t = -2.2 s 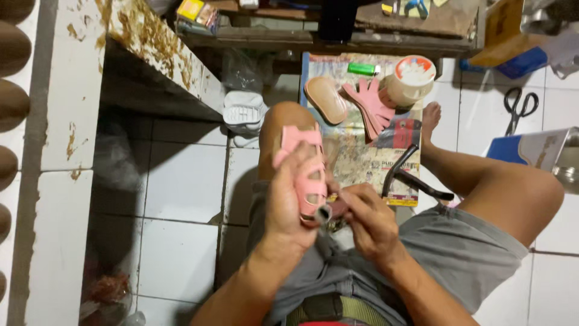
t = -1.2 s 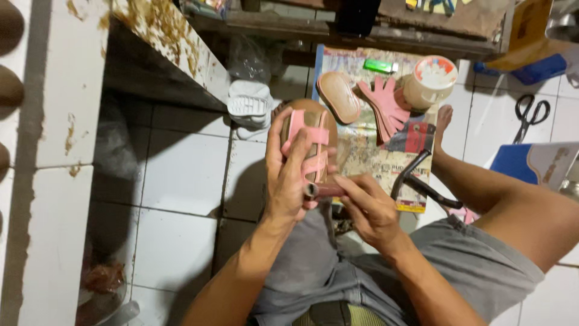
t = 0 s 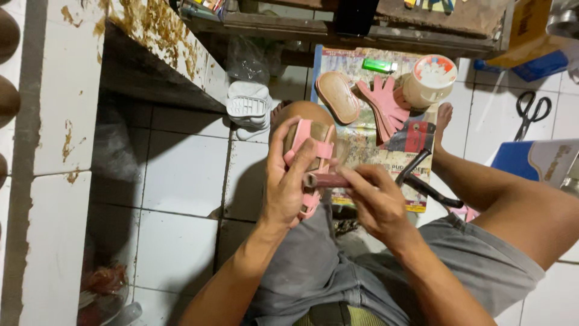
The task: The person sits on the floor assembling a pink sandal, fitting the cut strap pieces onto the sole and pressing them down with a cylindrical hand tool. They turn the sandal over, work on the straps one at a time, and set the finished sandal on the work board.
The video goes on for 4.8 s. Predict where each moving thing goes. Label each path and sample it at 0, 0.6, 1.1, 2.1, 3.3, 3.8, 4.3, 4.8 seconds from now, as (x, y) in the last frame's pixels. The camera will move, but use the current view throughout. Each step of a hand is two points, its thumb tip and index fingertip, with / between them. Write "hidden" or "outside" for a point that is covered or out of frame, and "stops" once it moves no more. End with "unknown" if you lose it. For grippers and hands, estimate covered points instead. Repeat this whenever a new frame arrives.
pink sandal on a last: (310, 165) (314, 165) (317, 172) (320, 173) (463, 142) (448, 130) (441, 131) (441, 131)
maroon cylindrical hand tool: (328, 181) (320, 182) (331, 161) (333, 157) hidden (376, 182) stops
tan insole with pink edge: (337, 96) (337, 96) (337, 96) (337, 96) (337, 96) (337, 96) (340, 101) (300, 90)
left hand: (308, 145)/(300, 119) (295, 140)/(300, 121) (303, 148)/(300, 126) (312, 150)/(305, 125) (392, 182)/(433, 171) (399, 151)/(411, 131) (348, 91)/(325, 60) (290, 63)/(314, 73)
right hand: (351, 187)/(346, 168) (341, 186)/(338, 168) (345, 170)/(344, 149) (349, 172)/(348, 151) (444, 152)/(415, 138) (414, 162)/(404, 155) (380, 158)/(383, 144) (337, 167)/(341, 159)

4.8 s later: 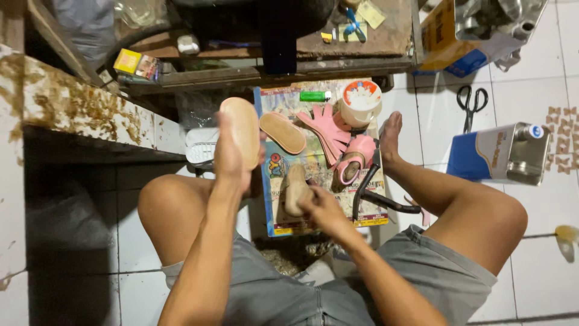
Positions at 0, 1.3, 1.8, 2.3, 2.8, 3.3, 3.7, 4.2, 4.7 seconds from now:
wooden shoe last: (296, 189) (330, 224) (294, 206) (321, 140) (318, 137) (363, 217) (358, 227) (325, 217) (321, 278)
tan insole with pink edge: (241, 132) (316, 177) (298, 178) (332, 164) (302, 110) (347, 169) (346, 172) hidden hidden
pink fan-shaped sandal upper: (326, 129) (326, 129) (320, 120) (331, 121) (392, 147) (411, 203) (403, 205) (385, 197) (324, 229)
left hand: (224, 112)/(250, 114) (352, 271)/(312, 183) (301, 224)/(279, 177) (321, 142)/(307, 121) (316, 152)/(305, 111) (382, 274)/(342, 172) (376, 282)/(337, 178) (330, 232)/(309, 174) (339, 298)/(318, 215)
right hand: (292, 197)/(298, 186) (340, 250)/(358, 221) (318, 130)/(323, 124) (334, 128)/(331, 122) (396, 174)/(389, 158) (363, 246)/(390, 221) (364, 248)/(386, 226) (392, 220)/(405, 194) (354, 255)/(350, 243)

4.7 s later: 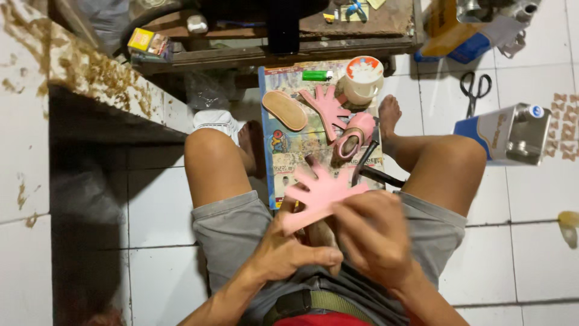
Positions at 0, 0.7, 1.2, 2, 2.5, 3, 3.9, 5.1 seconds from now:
wooden shoe last: (318, 232) (326, 291) outside outside outside outside outside outside
tan insole with pink edge: hidden hidden hidden hidden hidden hidden (302, 299) outside
pink fan-shaped sandal upper: (323, 194) (326, 253) (312, 278) (302, 292) (296, 285) (289, 283) (289, 302) outside
left hand: (336, 257)/(318, 182) outside/(340, 254) outside/(347, 281) outside/(317, 289) outside/(311, 294) outside/(311, 298) outside/(288, 303) outside
right hand: (351, 219)/(347, 204) (337, 274)/(325, 245) (328, 306)/(315, 276) outside/(314, 297) outside/(317, 307) outside/(308, 301) outside outside/(263, 315)

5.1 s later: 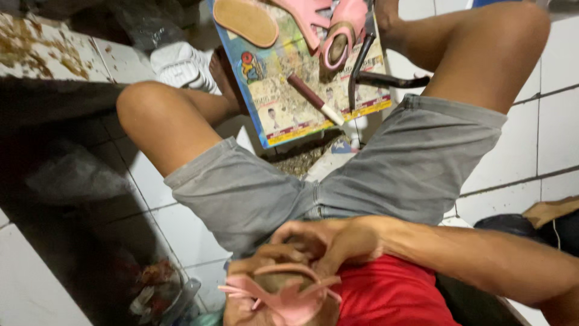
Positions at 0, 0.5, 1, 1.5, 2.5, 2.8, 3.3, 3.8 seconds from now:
wooden shoe last: (294, 290) (324, 289) (348, 282) (335, 254) (352, 267) (355, 276) (355, 279) (321, 292)
tan insole with pink edge: (285, 270) (313, 246) (343, 221) (310, 254) (322, 263) (325, 267) (353, 234) (302, 235)
pink fan-shaped sandal upper: (288, 302) (321, 248) (363, 243) (342, 208) (360, 223) (372, 236) (365, 267) (318, 255)
left hand: (294, 307)/(275, 265) (312, 282)/(310, 232) (333, 265)/(323, 252) (298, 220)/(308, 217) (314, 236)/(321, 242) (322, 244)/(330, 246) (323, 275)/(341, 183) (318, 264)/(311, 236)
right hand: (318, 287)/(272, 251) (342, 275)/(323, 233) (371, 255)/(346, 222) (347, 217)/(328, 184) (380, 227)/(351, 201) (393, 242)/(362, 207) (385, 278)/(351, 203) (339, 231)/(327, 216)

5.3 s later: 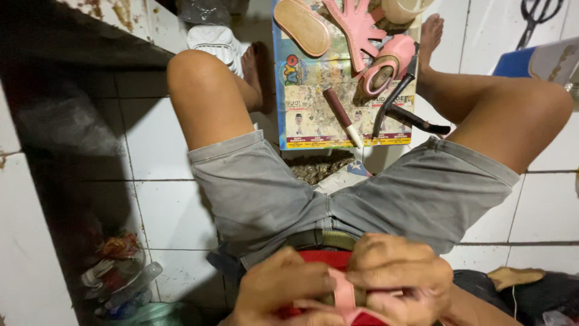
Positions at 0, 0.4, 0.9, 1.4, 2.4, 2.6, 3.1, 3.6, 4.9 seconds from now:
wooden shoe last: (335, 301) (332, 322) (310, 298) (313, 301) (319, 301) (320, 299) (340, 306) (348, 299) (338, 291)
tan insole with pink edge: hidden hidden (289, 259) hidden hidden hidden hidden (364, 252) hidden
pink fan-shaped sandal upper: (344, 301) (342, 324) (313, 279) (304, 284) (320, 281) (327, 290) (350, 274) (357, 282) (342, 273)
left hand: (331, 316)/(332, 285) outside/(327, 308) (297, 291)/(292, 244) (287, 298)/(295, 258) (315, 290)/(315, 253) (323, 310)/(327, 271) (348, 288)/(326, 230) (340, 263)/(347, 253) (341, 258)/(352, 235)
right hand: (374, 299)/(359, 281) outside/(347, 314) (363, 275)/(330, 225) (320, 256)/(321, 260) (342, 246)/(349, 257) (341, 270)/(341, 268) (369, 283)/(361, 214) (390, 287)/(374, 243) (360, 289)/(369, 194)

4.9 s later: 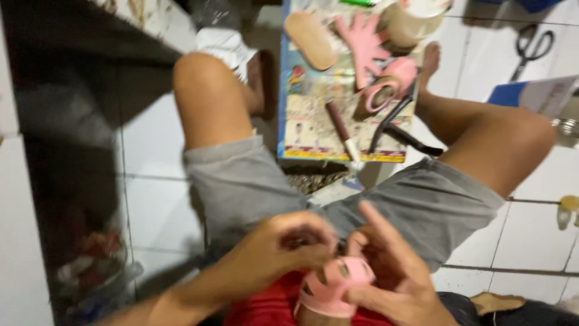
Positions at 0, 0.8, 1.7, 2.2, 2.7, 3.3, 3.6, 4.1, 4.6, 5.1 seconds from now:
wooden shoe last: (327, 303) (306, 198) (318, 128) stops
pink fan-shaped sandal upper: (333, 285) (307, 165) (324, 103) stops
pink branched heel strap: hidden hidden (477, 162) (473, 152) (432, 180) (432, 180) (432, 180) hidden hidden hidden
pink branched heel strap: hidden hidden (507, 165) (507, 165) (507, 165) (524, 164) outside outside (470, 189) (378, 188)
left hand: (333, 270)/(345, 248) (310, 192)/(313, 148) (377, 221)/(394, 194) (390, 238)/(408, 235) (461, 241)/(484, 233) (461, 235)/(472, 230) (495, 236)/(494, 239) (520, 229)/(560, 206) (424, 146)/(439, 157) (355, 192)/(354, 201)
right hand: (349, 303)/(364, 209) (365, 190)/(365, 159) (463, 171)/(479, 180) (486, 165)/(484, 166) (473, 180)/(489, 175) (527, 166)/(526, 163) outside outside (503, 198)/(500, 180) (388, 195)/(408, 155)

